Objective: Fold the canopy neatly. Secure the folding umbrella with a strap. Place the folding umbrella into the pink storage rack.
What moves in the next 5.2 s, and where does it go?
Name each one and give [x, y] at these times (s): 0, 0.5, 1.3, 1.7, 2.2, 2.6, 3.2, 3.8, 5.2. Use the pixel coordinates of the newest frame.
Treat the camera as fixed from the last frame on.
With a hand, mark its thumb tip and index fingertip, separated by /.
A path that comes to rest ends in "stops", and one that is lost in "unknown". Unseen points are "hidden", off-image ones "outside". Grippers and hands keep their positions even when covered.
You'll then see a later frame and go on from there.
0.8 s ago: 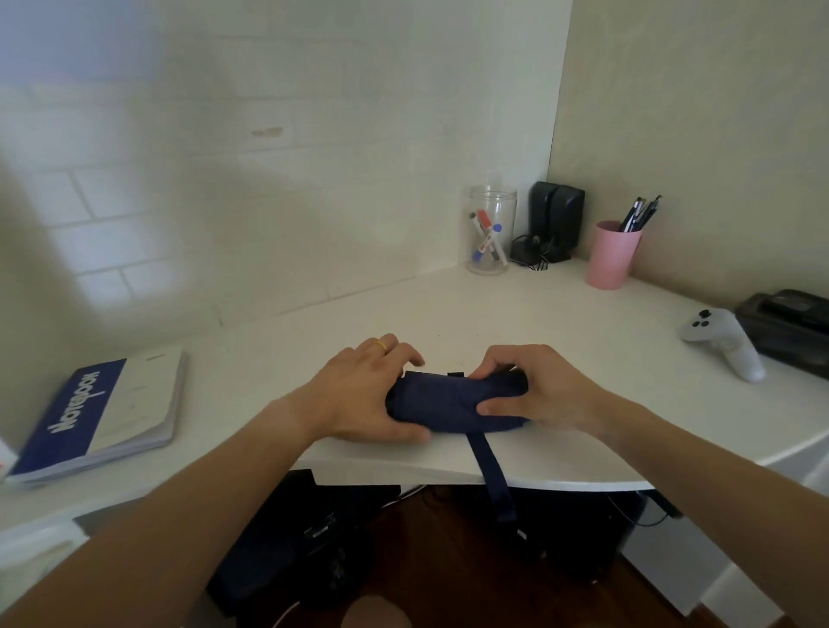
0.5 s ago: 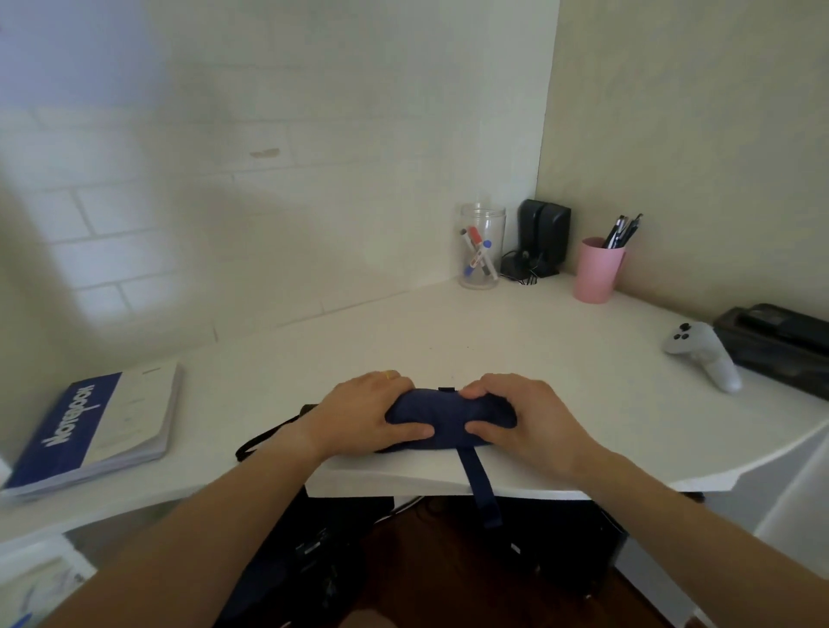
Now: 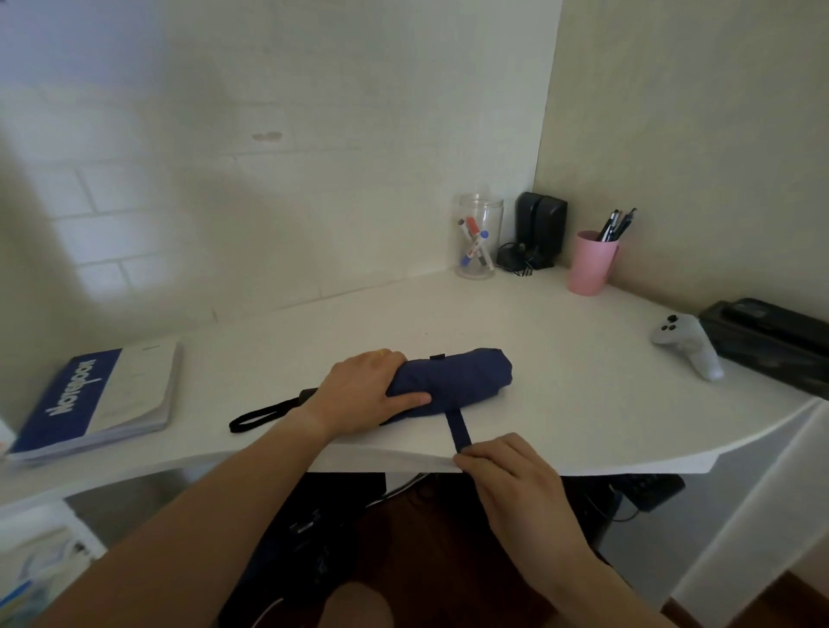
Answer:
navy blue folding umbrella: [417, 387] [434, 391] [430, 399] [428, 382] [419, 391] [424, 364] [385, 282] [380, 257] [479, 360]
left hand: [428, 393]/[403, 376] [414, 394]/[426, 366] [407, 381]/[418, 373] [424, 413]/[421, 352] [443, 417]/[421, 399] [441, 385]/[427, 367] [387, 227]/[394, 242] [428, 261]/[428, 268] [407, 371]/[395, 352]
right hand: [472, 501]/[458, 469] [464, 439]/[453, 431] [455, 388]/[466, 343] [455, 385]/[450, 365] [440, 406]/[435, 375] [476, 370]/[465, 334] [421, 333]/[440, 357] [442, 308]/[429, 351] [573, 365]/[577, 351]

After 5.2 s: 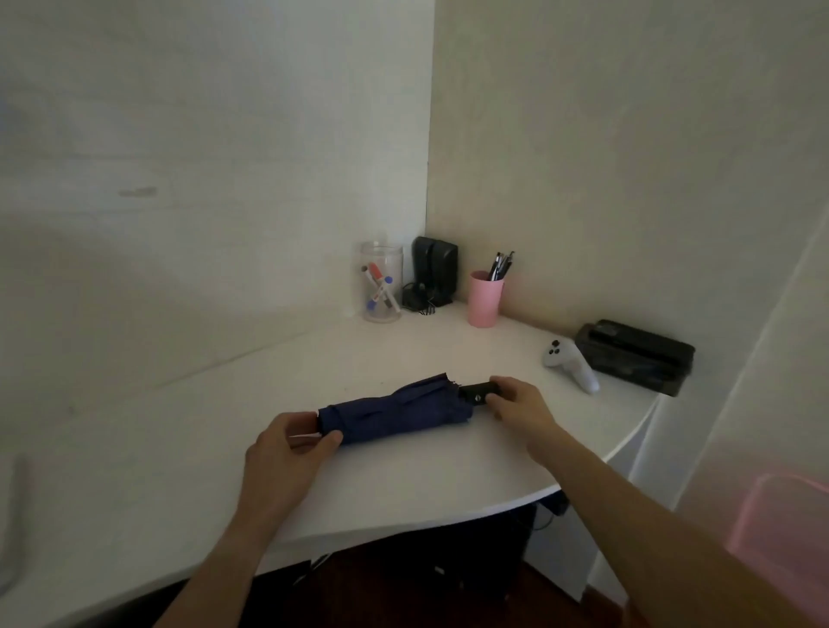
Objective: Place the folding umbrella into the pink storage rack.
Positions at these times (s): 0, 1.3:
navy blue folding umbrella: [407, 410] outside
left hand: [337, 438]/[320, 419] [793, 544]/[799, 530]
right hand: [490, 400]/[490, 384] outside

